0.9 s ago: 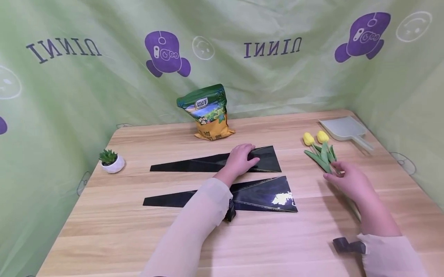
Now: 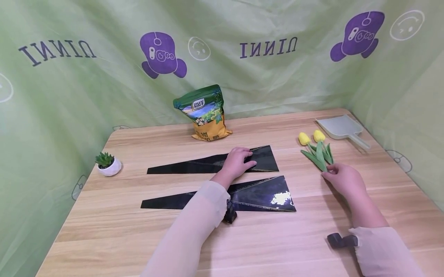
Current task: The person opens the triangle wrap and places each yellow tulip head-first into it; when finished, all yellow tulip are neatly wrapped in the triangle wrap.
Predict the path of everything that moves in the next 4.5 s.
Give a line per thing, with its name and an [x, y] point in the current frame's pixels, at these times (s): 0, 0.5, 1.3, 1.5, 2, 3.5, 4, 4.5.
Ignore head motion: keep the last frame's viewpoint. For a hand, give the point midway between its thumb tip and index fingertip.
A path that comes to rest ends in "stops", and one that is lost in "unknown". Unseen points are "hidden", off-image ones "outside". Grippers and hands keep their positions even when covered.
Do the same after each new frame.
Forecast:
yellow tulip: [325, 169] [322, 162] [328, 151] [329, 147] [340, 142] [277, 152] [272, 152] [271, 153]
right hand: [328, 172] [322, 163] [325, 148] [326, 143] [340, 138] [279, 149] [273, 150] [285, 146]

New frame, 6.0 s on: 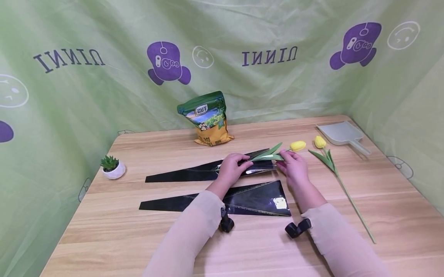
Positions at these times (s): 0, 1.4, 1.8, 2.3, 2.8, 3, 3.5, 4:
yellow tulip: [255, 159] [248, 162] [248, 162] [238, 164] [227, 166] [227, 166] [222, 167] [219, 167]
right hand: [282, 151] [287, 150] [290, 151] [279, 157] [273, 159] [272, 160] [267, 162] [264, 162]

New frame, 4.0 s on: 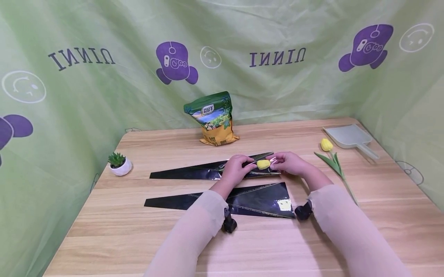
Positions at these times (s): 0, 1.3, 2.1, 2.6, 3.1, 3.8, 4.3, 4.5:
yellow tulip: [342, 177] [342, 177] [342, 177] [342, 177] [344, 179] [341, 159] [346, 152] [347, 152]
left hand: [257, 163] [259, 168] [273, 197] [272, 199] [271, 199] [271, 191] stops
right hand: [270, 164] [342, 171] [346, 180] [346, 179] [348, 183] [341, 164] [345, 155] [349, 152]

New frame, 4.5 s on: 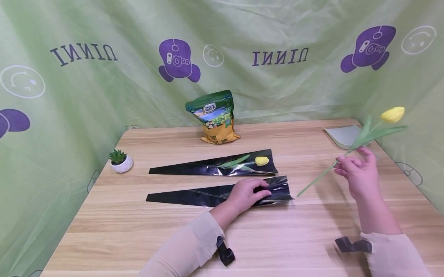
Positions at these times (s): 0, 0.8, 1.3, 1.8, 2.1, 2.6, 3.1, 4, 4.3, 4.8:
yellow tulip: [348, 152] [334, 166] [306, 177] [304, 177] [301, 177] [290, 179] [291, 181] [289, 184] [279, 187] [271, 188]
right hand: [350, 152] [332, 167] [304, 179] [307, 174] [305, 175] [292, 178] [297, 176] [312, 175] [304, 180] [297, 181]

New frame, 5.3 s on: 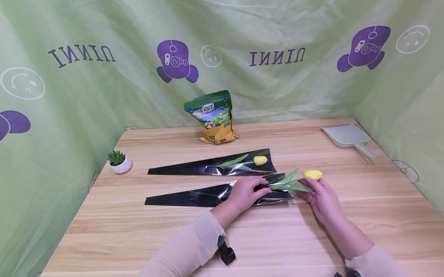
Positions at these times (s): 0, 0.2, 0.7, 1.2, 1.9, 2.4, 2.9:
yellow tulip: [268, 187] [267, 187] [266, 189] [252, 191] [234, 193] [229, 193] [228, 194]
right hand: [306, 176] [311, 176] [315, 183] [301, 187] [282, 189] [277, 190] [282, 189]

